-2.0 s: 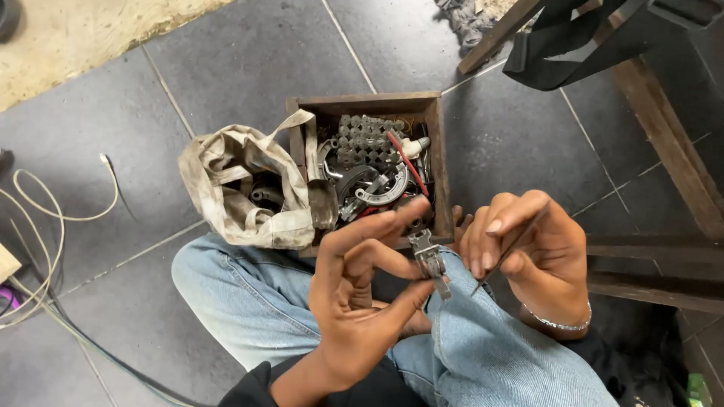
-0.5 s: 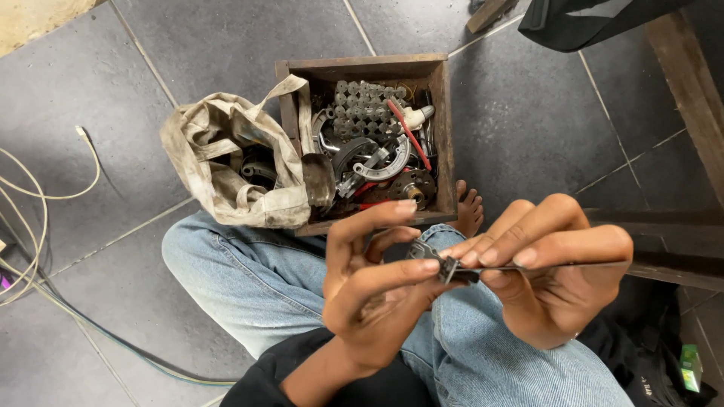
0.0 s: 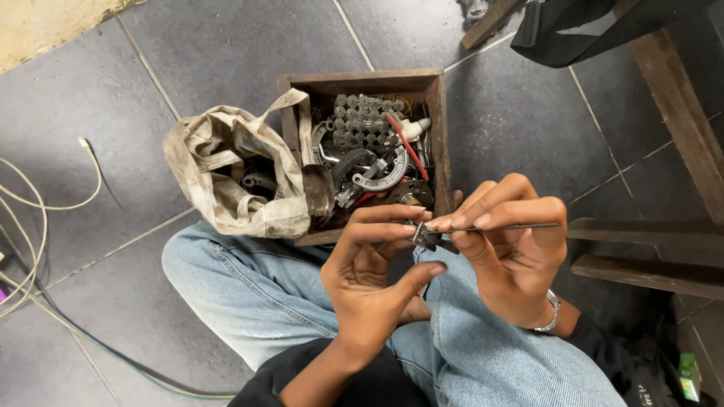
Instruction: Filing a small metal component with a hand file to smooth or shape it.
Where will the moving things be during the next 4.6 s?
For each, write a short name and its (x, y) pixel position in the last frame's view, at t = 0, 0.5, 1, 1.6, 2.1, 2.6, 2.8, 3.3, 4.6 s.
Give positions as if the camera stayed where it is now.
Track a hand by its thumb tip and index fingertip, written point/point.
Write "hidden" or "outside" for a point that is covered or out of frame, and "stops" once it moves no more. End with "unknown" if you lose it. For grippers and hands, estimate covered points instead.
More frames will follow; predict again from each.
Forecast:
small grey metal component: (428, 236) (439, 230) (448, 246) (450, 234) (434, 220) (431, 227) (430, 226) (439, 230) (440, 230)
flat dark hand file: (496, 228) (510, 216) (526, 222) (537, 216) (521, 214) (517, 215) (515, 216) (528, 223) (525, 218)
left hand: (442, 272)/(408, 233) (436, 250)/(425, 226) (452, 275)/(437, 246) (450, 253)/(440, 229) (434, 242)/(407, 214) (427, 240)/(413, 221) (428, 243)/(414, 221) (435, 243)/(419, 223) (438, 248)/(419, 226)
right hand: (459, 235)/(492, 218) (468, 225)/(510, 203) (491, 236)/(534, 201) (503, 223)/(566, 200) (489, 221)/(542, 205) (492, 220)/(534, 198) (491, 221)/(533, 200) (495, 226)/(540, 208) (495, 223)/(537, 201)

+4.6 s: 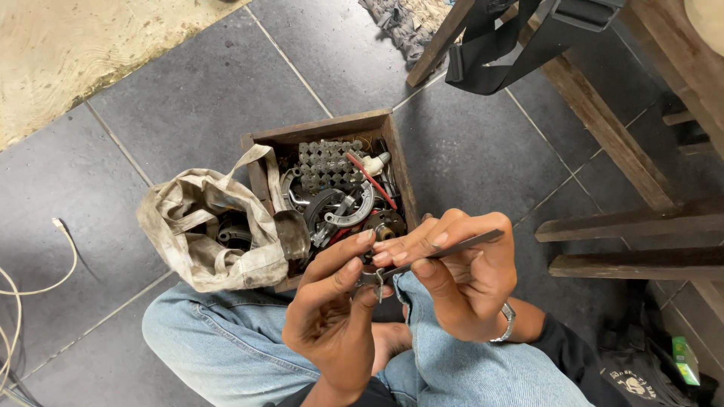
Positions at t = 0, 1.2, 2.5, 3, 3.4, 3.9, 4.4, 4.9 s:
small grey metal component: (374, 274) (377, 279) (376, 287) (381, 286) (378, 284) (414, 265) (432, 253) (406, 291)
flat dark hand file: (440, 253) (445, 260) (445, 272) (451, 269) (438, 271) (478, 253) (491, 239) (475, 269)
left hand: (380, 289)/(357, 272) (382, 296)/(359, 277) (378, 295)/(357, 284) (380, 298)/(365, 280) (380, 296)/(362, 280) (415, 280)/(399, 257) (428, 270)/(417, 246) (398, 306)/(386, 288)
right hand: (419, 261)/(445, 238) (423, 270)/(451, 244) (421, 280)/(440, 255) (427, 276)/(455, 251) (413, 277)/(437, 260) (455, 259)/(480, 241) (467, 241)/(495, 229) (441, 279)/(467, 258)

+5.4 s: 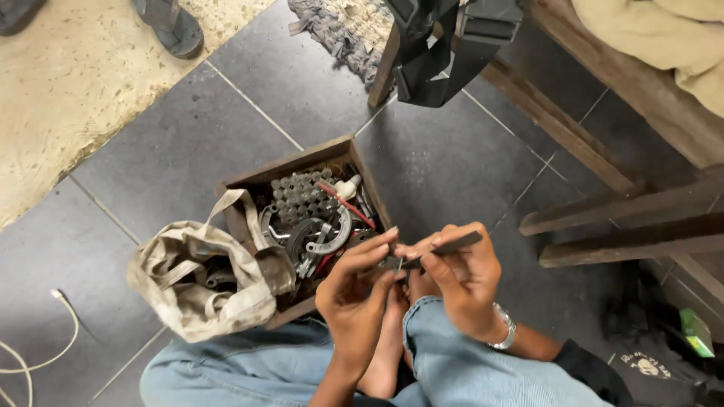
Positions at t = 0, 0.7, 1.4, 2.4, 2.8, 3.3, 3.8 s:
small grey metal component: (397, 262) (379, 305) (359, 316) (378, 319) (372, 319) (373, 321) (373, 326)
flat dark hand file: (441, 250) (440, 280) (422, 297) (449, 317) (441, 316) (444, 333) (437, 315)
left hand: (397, 275)/(387, 256) (380, 318)/(359, 302) (359, 328)/(344, 310) (384, 329)/(359, 314) (375, 334)/(352, 318) (379, 335)/(353, 319) (375, 333)/(352, 324)
right hand: (425, 261)/(440, 248) (423, 292)/(440, 267) (404, 308)/(417, 285) (419, 318)/(431, 295) (411, 326)/(423, 305) (415, 342)/(432, 315) (413, 326)/(433, 302)

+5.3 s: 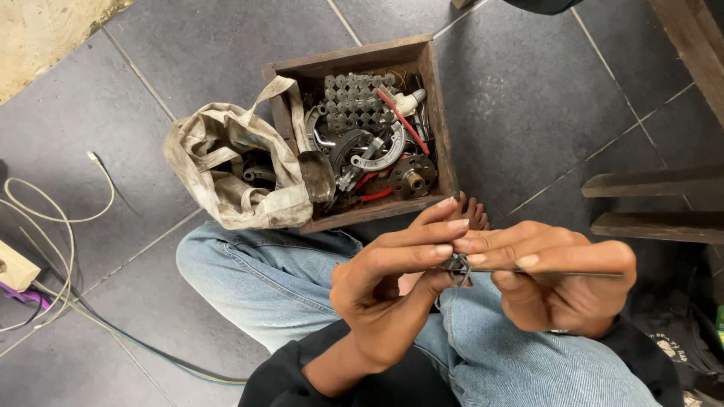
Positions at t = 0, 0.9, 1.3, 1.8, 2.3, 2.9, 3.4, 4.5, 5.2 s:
small grey metal component: (456, 265) (462, 274) (453, 268) (453, 267) (461, 272) (460, 268) (465, 272) (454, 263) (457, 290)
flat dark hand file: (543, 272) (552, 265) (537, 271) (537, 267) (542, 270) (534, 268) (558, 265) (536, 272) (527, 169)
left hand: (456, 277)/(441, 260) (459, 289)/(440, 266) (454, 283)/(433, 259) (453, 282)/(434, 257) (459, 285)/(442, 267) (457, 280)/(442, 267) (465, 291)/(443, 258) (460, 281)/(437, 252) (450, 305)/(467, 282)
right hand: (505, 280)/(545, 260) (523, 279)/(562, 252) (501, 280)/(525, 256) (505, 274)/(539, 251) (507, 282)/(541, 254) (496, 279)/(519, 261) (534, 274)/(566, 249) (499, 279)/(526, 260) (513, 180)/(527, 156)

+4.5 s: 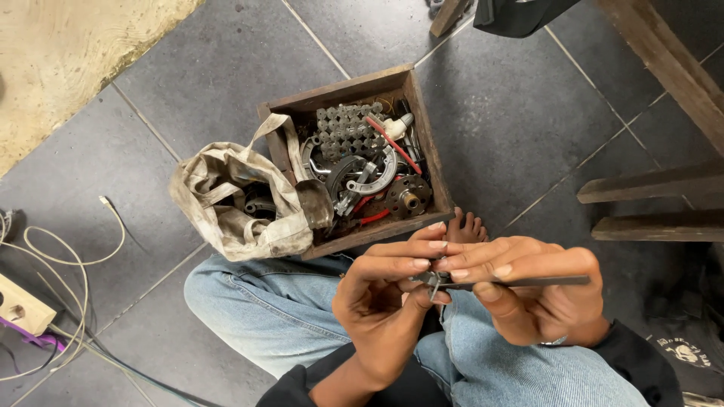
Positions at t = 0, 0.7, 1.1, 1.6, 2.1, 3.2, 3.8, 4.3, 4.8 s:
small grey metal component: (434, 278) (449, 306) hidden hidden hidden (435, 270) (439, 266) (430, 259) (427, 255)
flat dark hand file: (512, 283) (497, 187) (389, 238) (394, 244) (375, 251) (502, 247) (504, 247) (493, 244) (494, 245)
left hand: (439, 295)/(416, 269) (443, 321)/(457, 297) (427, 255)/(430, 225) (418, 269)/(432, 245) (444, 249)/(433, 216) (440, 294)/(414, 258) (443, 285)/(417, 252) (439, 281)/(410, 251) (437, 273)/(407, 245)
right hand: (481, 291)/(500, 272) (485, 197)/(495, 176) (389, 250)/(372, 224) (391, 258)/(384, 239) (372, 263)/(366, 246) (485, 264)/(505, 244) (485, 259)/(515, 235) (476, 255)/(502, 231) (471, 255)/(502, 231)

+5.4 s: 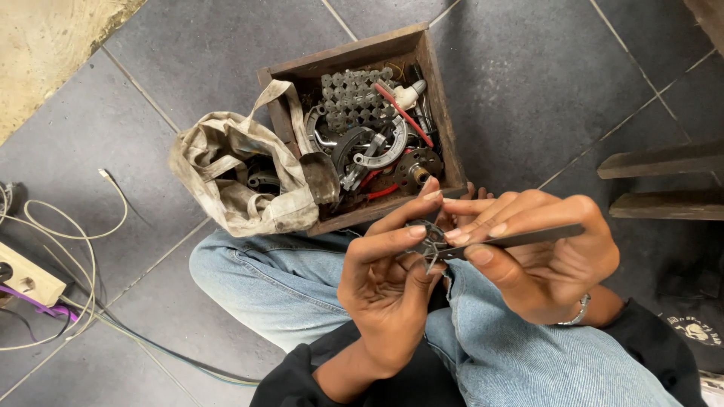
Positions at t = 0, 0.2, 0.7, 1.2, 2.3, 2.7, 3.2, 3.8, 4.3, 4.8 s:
flat dark hand file: (509, 241) (509, 241) (516, 236) (511, 229) (494, 230) (502, 232) (507, 229) (506, 228) (497, 226) (492, 218)
left hand: (443, 261)/(415, 237) (443, 260)/(415, 237) (442, 263)/(413, 226) (441, 264)/(414, 226) (434, 260)/(404, 224) (437, 261)/(410, 228) (440, 267)/(411, 228) (443, 268)/(413, 232) (441, 259)/(411, 229) (456, 291)/(420, 205)
right hand: (476, 250)/(512, 228) (478, 253)/(514, 228) (487, 245)/(525, 221) (486, 240)/(521, 217) (463, 246)/(497, 220) (478, 245)/(508, 219) (486, 238)/(514, 218) (486, 237)/(512, 217) (472, 234)/(502, 214) (471, 231)/(493, 209)

